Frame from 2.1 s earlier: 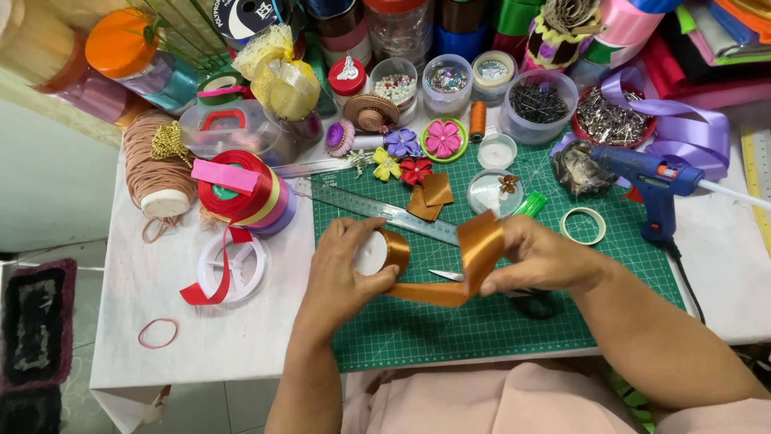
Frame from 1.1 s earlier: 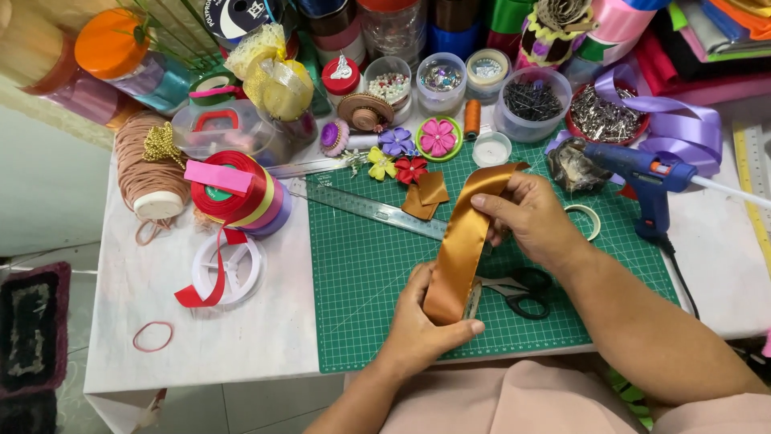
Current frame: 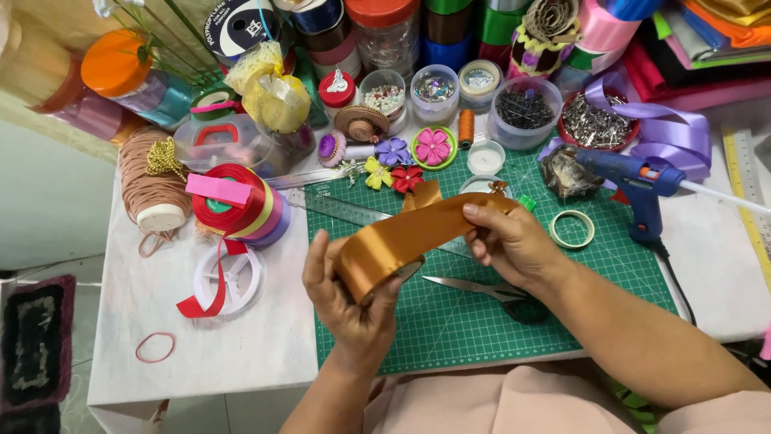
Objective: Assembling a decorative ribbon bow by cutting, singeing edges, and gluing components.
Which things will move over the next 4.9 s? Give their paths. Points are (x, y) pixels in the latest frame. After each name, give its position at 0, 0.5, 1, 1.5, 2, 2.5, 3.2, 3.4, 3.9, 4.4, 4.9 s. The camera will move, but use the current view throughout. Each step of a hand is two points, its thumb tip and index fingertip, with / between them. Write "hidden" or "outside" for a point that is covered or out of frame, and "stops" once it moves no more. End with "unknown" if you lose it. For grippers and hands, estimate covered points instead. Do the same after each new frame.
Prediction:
gold satin ribbon roll: (377, 263) (414, 201) (421, 214) (434, 209) (441, 208) (448, 206) (449, 208) (454, 209) (458, 216) (447, 233) (450, 235)
left hand: (389, 279)/(319, 238) (381, 198)/(383, 160) (392, 197)/(409, 163) (413, 201)/(421, 174) (432, 214)/(430, 175) (437, 208)/(428, 166) (430, 195)/(442, 200) (434, 199)/(446, 205) (470, 247)/(453, 180) (449, 235)/(444, 202) (445, 233)/(445, 189)
right hand: (465, 210)/(461, 214) (493, 182)/(477, 163) (443, 227)/(451, 232) (455, 210)/(467, 211) (466, 203)/(471, 192) (467, 197)/(471, 184) (464, 206)/(467, 179) (466, 204)/(468, 179) (466, 196)/(461, 181) (531, 243)/(536, 216) (617, 214)/(640, 188)

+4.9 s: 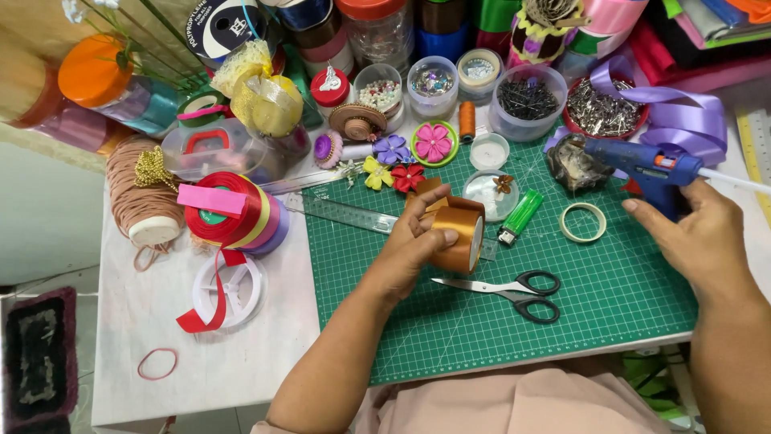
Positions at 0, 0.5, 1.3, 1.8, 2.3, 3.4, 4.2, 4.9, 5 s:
gold satin ribbon roll: (457, 236) (453, 240) (458, 244) (466, 250) (466, 250) (460, 235) (457, 231) (225, 85) (191, 26)
blue hot glue gun: (651, 168) (657, 195) (576, 235) (570, 237) (566, 237) (652, 161) (647, 164) (650, 158) (649, 157)
left hand: (452, 235)/(449, 187) (456, 237)/(448, 188) (470, 248)/(451, 186) (474, 260)/(471, 204) (476, 263)/(470, 206) (467, 243)/(464, 198) (462, 239)/(462, 212) (251, 90)/(202, 62) (227, 38)/outside
right hand: (629, 203)/(653, 175) (650, 213)/(616, 223) (559, 257)/(550, 247) (555, 258)/(571, 245) (553, 261)/(573, 236) (634, 183)/(640, 170) (642, 199)/(658, 164) (645, 199)/(664, 167) (650, 199)/(669, 171)

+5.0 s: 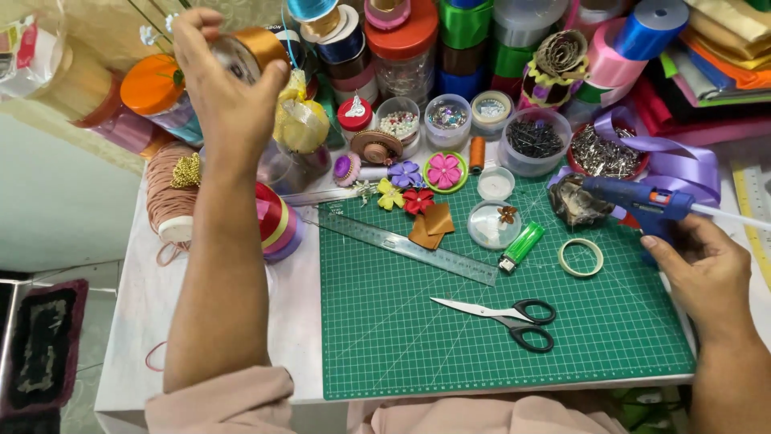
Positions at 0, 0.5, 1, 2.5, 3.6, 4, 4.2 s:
gold satin ribbon roll: (251, 58) (257, 28) (252, 36) stops
green lighter: (522, 246) (522, 246) (522, 246) (522, 246) (517, 270) (480, 202) (480, 208)
small gold ribbon square: (438, 218) (438, 218) (438, 218) (466, 223) (414, 201) (418, 205) (423, 207)
left hand: (277, 69)/(219, 26) (272, 33)/outside (380, 98)/(366, 56) (466, 221)/(451, 183) (424, 198)/(418, 188) (428, 202)/(423, 192) (434, 206)/(429, 195)
right hand: (647, 241)/(667, 217) (656, 243)/(676, 217) (645, 243)/(659, 216) (477, 222)/(479, 189) (532, 275)/(522, 259) (463, 206)/(458, 196) (470, 212)/(457, 209)

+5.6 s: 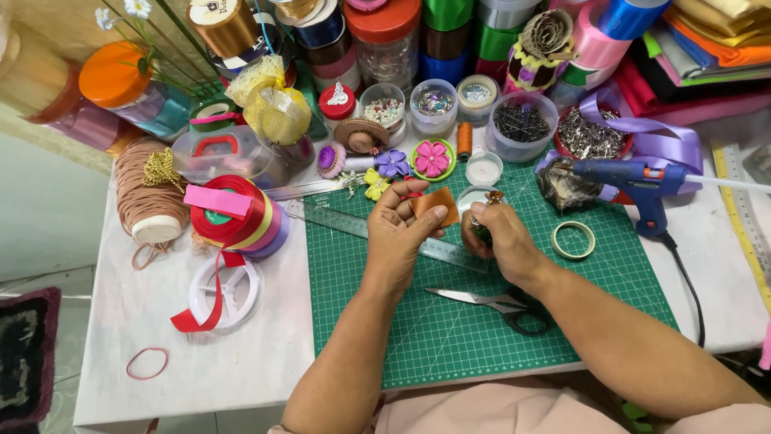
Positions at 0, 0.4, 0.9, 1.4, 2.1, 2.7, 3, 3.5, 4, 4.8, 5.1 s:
green lighter: (479, 229) (479, 229) (472, 237) (478, 226) (487, 220) (474, 231) (473, 235) (478, 225) (496, 203) stops
small gold ribbon square: (435, 207) (437, 207) (436, 208) (447, 214) (461, 224) (437, 208) (438, 209) (449, 216) (449, 225) (444, 211) (444, 201)
left hand: (444, 209)/(426, 185) (445, 210)/(428, 186) (445, 211)/(428, 186) (453, 217)/(437, 192) (472, 227)/(454, 199) (446, 210)/(429, 185) (446, 211)/(429, 186) (457, 218)/(439, 193) (466, 231)/(449, 192) (440, 209)/(422, 176) (451, 207)/(429, 174)
right hand: (472, 200)/(473, 247) (469, 216)/(474, 246) (466, 221)/(468, 251) (476, 211)/(470, 238) (487, 201)/(477, 228) (475, 210)/(467, 246) (466, 220)/(469, 251) (474, 204)/(470, 239) (455, 208)/(453, 206) (457, 220)/(458, 213) (458, 216)/(460, 213)

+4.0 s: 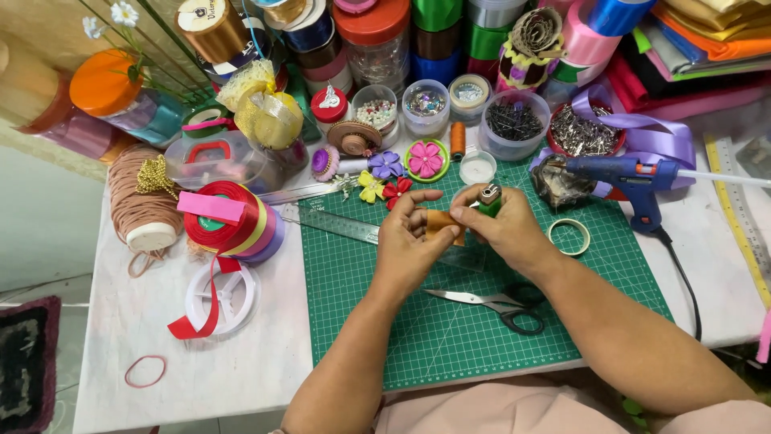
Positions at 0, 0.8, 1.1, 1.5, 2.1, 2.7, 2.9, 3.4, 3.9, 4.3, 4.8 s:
green lighter: (489, 203) (485, 203) (489, 202) (492, 202) (471, 226) (466, 232) (468, 232) (466, 229) (468, 227) (474, 223) (480, 219)
small gold ribbon square: (443, 225) (438, 212) (437, 202) (438, 209) (423, 201) (423, 201) (424, 201) (429, 206) (435, 209) (444, 214) (455, 220)
left hand: (460, 231)/(442, 193) (433, 210)/(415, 177) (445, 208)/(422, 175) (451, 217)/(427, 176) (427, 203)/(394, 170) (427, 203)/(394, 174) (426, 202)/(395, 175) (432, 207)/(404, 178) (441, 209)/(411, 179) (450, 213)/(420, 183) (461, 219)/(433, 189)
right hand: (448, 209)/(446, 206) (451, 220)/(452, 214) (453, 216)/(454, 213) (452, 212)/(453, 209) (468, 193)/(458, 240) (460, 203)/(457, 246) (464, 210)/(465, 250) (461, 216)/(463, 247) (466, 212)/(463, 245) (472, 205)/(463, 232) (479, 199)/(468, 223)

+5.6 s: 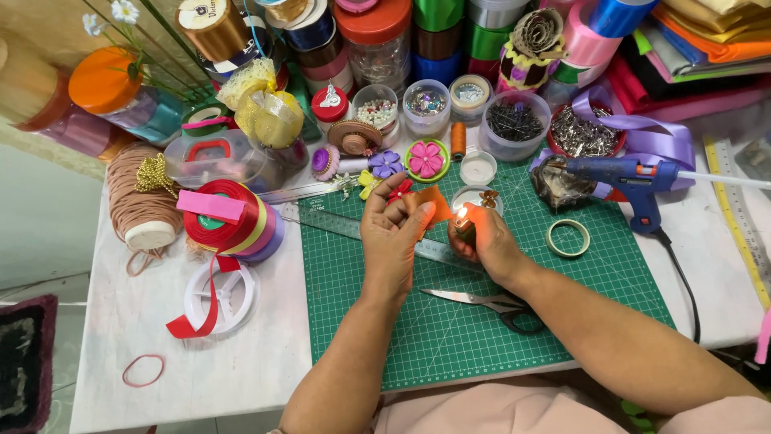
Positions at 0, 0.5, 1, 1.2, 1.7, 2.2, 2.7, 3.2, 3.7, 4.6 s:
green lighter: (465, 230) (472, 224) (494, 199) (491, 204) (430, 241) (474, 215) (475, 215) (446, 236) (485, 204) (448, 219)
small gold ribbon square: (428, 204) (440, 210) (420, 199) (366, 189) (365, 225) (353, 223) stops
small gold ribbon square: hidden hidden hidden (412, 223) (409, 220) (438, 217) (416, 206) (370, 221) (360, 216) hidden
small gold ribbon square: hidden hidden hidden hidden hidden hidden (417, 233) (410, 220) (430, 209) (411, 197)
left hand: (432, 205)/(404, 177) (445, 210)/(417, 180) (426, 200)/(398, 172) (370, 185)/(348, 163) (365, 214)/(363, 194) (443, 226)/(439, 205) (414, 209)/(412, 196) (357, 194)/(339, 179) (445, 219)/(436, 207) (418, 198)/(419, 195)
right hand: (460, 216)/(463, 248) (471, 205)/(463, 239) (523, 165)/(473, 205) (449, 206)/(454, 191) (427, 230)/(417, 226) (429, 226)/(433, 201) (441, 217)/(436, 207) (423, 230)/(417, 229) (447, 217)/(448, 209) (442, 217)/(443, 231)

